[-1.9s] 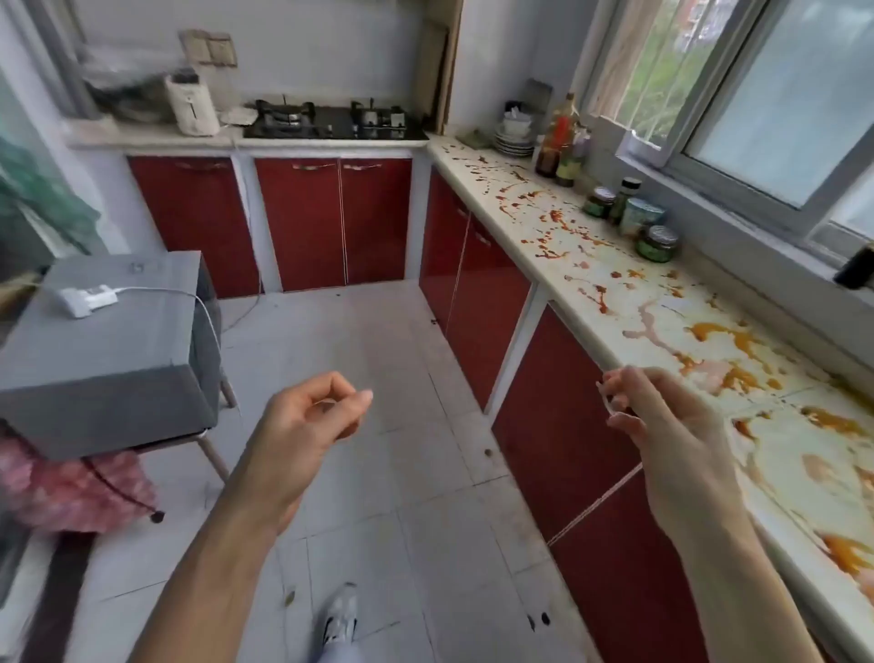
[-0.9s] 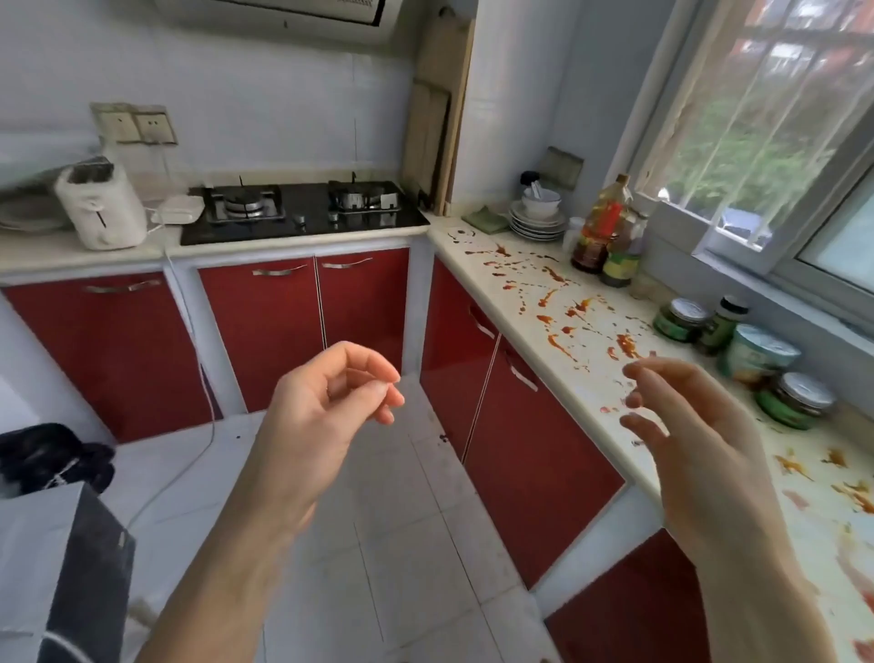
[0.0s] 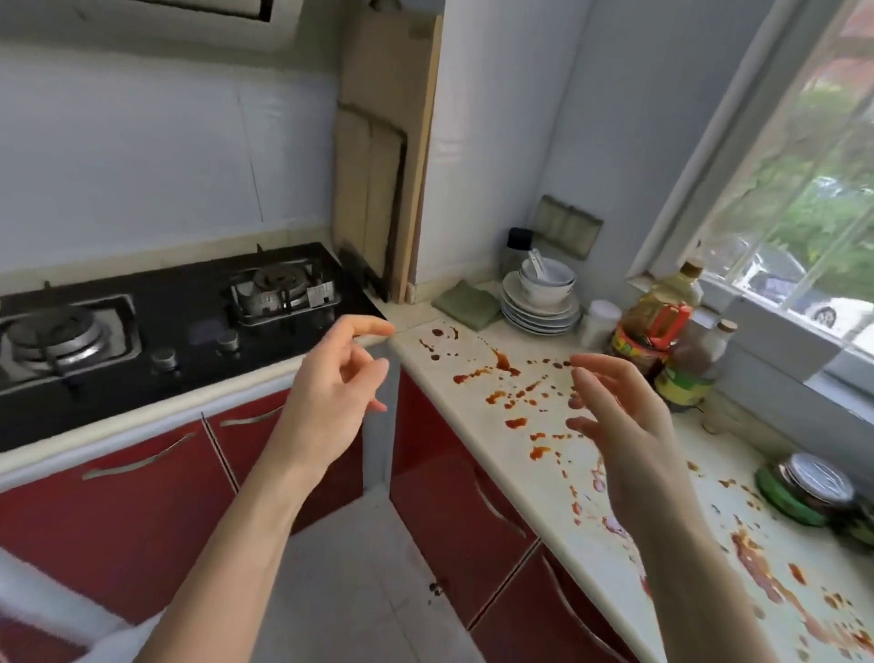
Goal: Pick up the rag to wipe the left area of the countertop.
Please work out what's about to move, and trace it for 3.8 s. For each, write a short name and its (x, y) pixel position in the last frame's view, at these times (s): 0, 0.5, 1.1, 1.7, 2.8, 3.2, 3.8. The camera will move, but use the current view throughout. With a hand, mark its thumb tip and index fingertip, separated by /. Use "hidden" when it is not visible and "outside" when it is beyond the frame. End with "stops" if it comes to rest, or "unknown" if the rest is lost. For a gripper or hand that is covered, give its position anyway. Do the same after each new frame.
green rag: (467, 303) (467, 303) (467, 303) (468, 296) (457, 309) (459, 321) (454, 315)
left hand: (382, 357)/(400, 329) (439, 271)/(447, 259) (453, 278)/(462, 270) (445, 299)/(462, 289) (440, 286)/(452, 276) (442, 295)/(454, 280) (444, 286)/(453, 272)
right hand: (579, 369)/(570, 358) (537, 260)/(533, 257) (488, 260)/(490, 261) (471, 297)/(479, 289) (437, 292)/(450, 289) (464, 299)/(468, 298) (440, 294)/(458, 284)

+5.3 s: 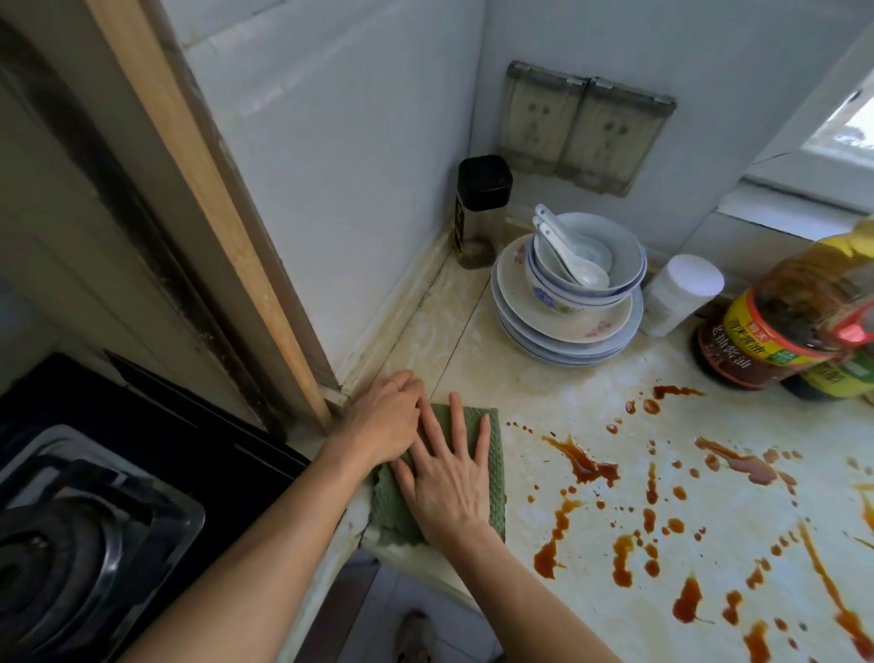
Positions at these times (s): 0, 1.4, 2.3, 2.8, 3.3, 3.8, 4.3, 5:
green rag: (440, 474) (452, 513) (482, 483) (503, 449) (533, 449) (540, 480) (564, 515) (557, 563)
left hand: (417, 399)/(422, 378) (394, 420)/(421, 368) (393, 415)/(419, 367) (411, 416)/(428, 361) (440, 432)/(464, 377) (445, 439)/(474, 387) (442, 443)/(473, 391) (447, 449)/(470, 396)
right hand: (392, 454)/(407, 409) (402, 511)/(402, 465) (448, 477)/(441, 431) (468, 444)/(462, 402) (506, 444)/(499, 394) (507, 472)/(506, 426) (537, 507)/(526, 456) (532, 560)/(514, 506)

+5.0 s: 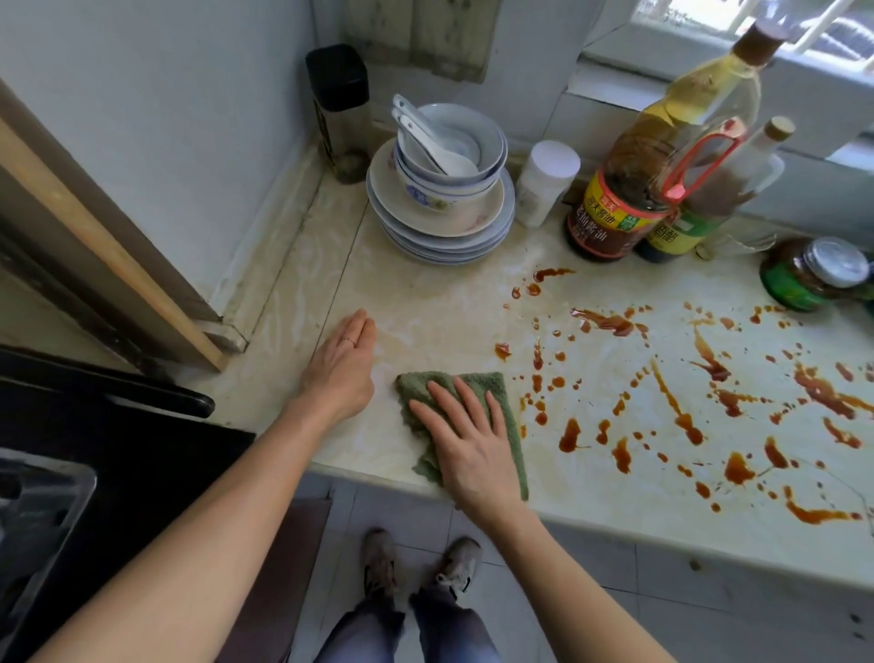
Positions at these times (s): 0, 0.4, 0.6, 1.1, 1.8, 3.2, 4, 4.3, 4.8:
green rag: (463, 433) (475, 434) (521, 419) (526, 424) (491, 405) (495, 345) (528, 301) (536, 308) (555, 325)
left hand: (350, 361)/(365, 308) (371, 351)/(373, 304) (381, 356)/(395, 311) (395, 377)/(420, 328) (390, 379)/(421, 324) (441, 321)/(453, 275) (445, 311)/(462, 262) (440, 312)/(460, 264) (438, 310)/(459, 263)
right hand: (442, 437)/(421, 397) (454, 432)/(434, 394) (504, 414)/(491, 375) (505, 417)/(499, 378) (458, 404)/(451, 363) (461, 348)/(464, 312) (483, 286)/(507, 257) (496, 283)/(525, 259) (517, 297)/(547, 278)

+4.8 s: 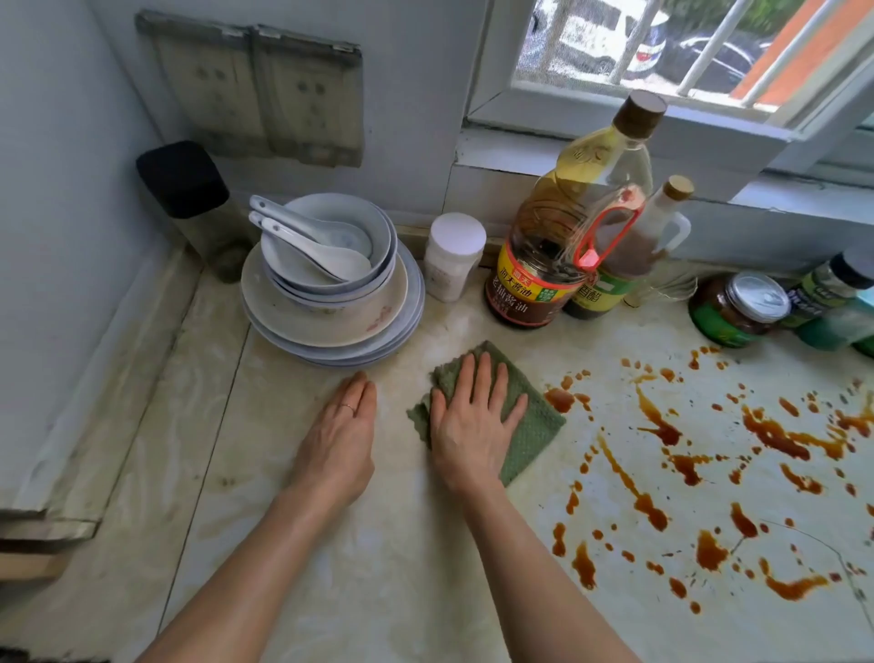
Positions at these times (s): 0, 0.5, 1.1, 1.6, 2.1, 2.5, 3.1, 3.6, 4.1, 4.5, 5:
green rag: (489, 413) (485, 466) (470, 495) (493, 507) (470, 534) (456, 544) (484, 569) (515, 563) (531, 580) (532, 578) (570, 565)
left hand: (349, 426)/(368, 364) (350, 428)/(368, 364) (344, 430)/(366, 366) (343, 430)/(367, 371) (393, 451)/(422, 400) (393, 466)/(422, 412) (399, 474)/(434, 424) (409, 467)/(438, 420) (418, 477)/(446, 428) (430, 477)/(456, 429) (444, 476)/(474, 427)
right hand: (441, 388)/(474, 358) (438, 451)/(461, 412) (441, 486)/(433, 442) (467, 503)/(453, 460) (465, 556)/(452, 498) (438, 550)/(442, 492) (493, 565)/(450, 511) (470, 529)/(478, 485) (491, 573)/(476, 520) (466, 538)/(492, 490) (517, 545)/(511, 492)

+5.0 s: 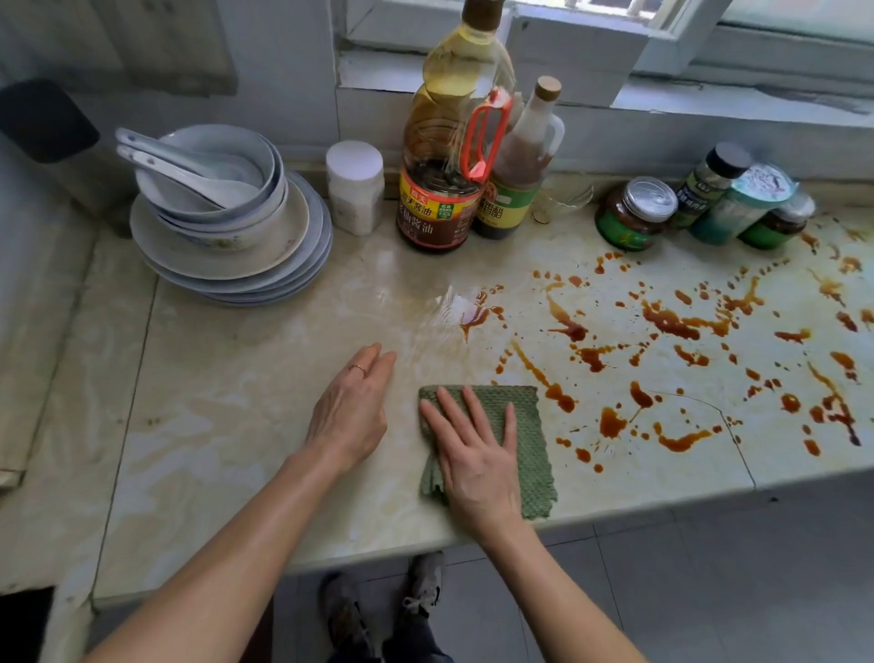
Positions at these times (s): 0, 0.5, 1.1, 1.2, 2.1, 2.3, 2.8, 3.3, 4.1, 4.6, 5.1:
green rag: (488, 450) (504, 438) (513, 431) (494, 435) (498, 394) (498, 399) (484, 384) (488, 346) (504, 331) (519, 358) (548, 386)
left hand: (366, 389)/(391, 343) (352, 399)/(387, 340) (361, 396)/(389, 340) (363, 396)/(388, 340) (382, 376)/(390, 334) (395, 345)/(408, 304) (391, 323)/(401, 277) (403, 329)/(400, 287) (445, 387)/(401, 289) (446, 388)/(402, 288) (480, 374)/(470, 318)
right hand: (441, 442)/(432, 397) (470, 435)/(447, 392) (455, 417)/(469, 373) (435, 428)/(439, 384) (441, 394)/(435, 355) (445, 393)/(440, 356) (431, 376)/(430, 339) (435, 335)/(439, 303) (453, 313)/(464, 279) (470, 346)/(475, 312) (512, 379)/(498, 339)

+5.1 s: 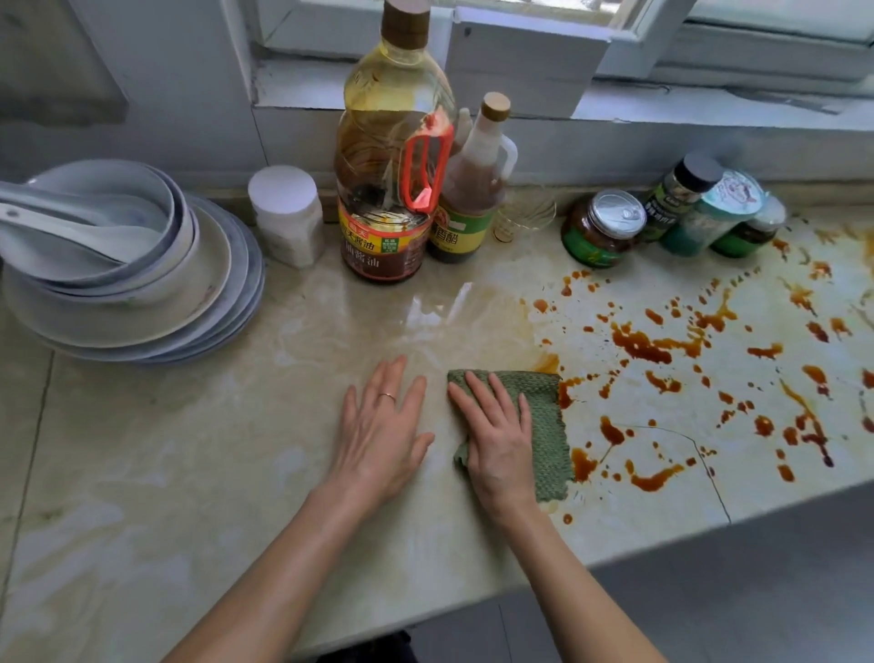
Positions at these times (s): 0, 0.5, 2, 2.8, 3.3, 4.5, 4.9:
green rag: (512, 432) (521, 466) (552, 493) (580, 515) (586, 489) (538, 433) (530, 405)
left hand: (435, 427)/(423, 363) (434, 438)/(425, 379) (429, 443)/(424, 382) (485, 471)/(481, 413) (482, 471)/(479, 413) (439, 428)/(452, 379) (413, 395)/(423, 348)
right hand: (473, 426)/(457, 379) (481, 478)/(456, 432) (506, 488)/(491, 436) (530, 527)/(509, 481) (545, 509)/(519, 468) (497, 443)/(469, 397) (481, 404)/(469, 366)

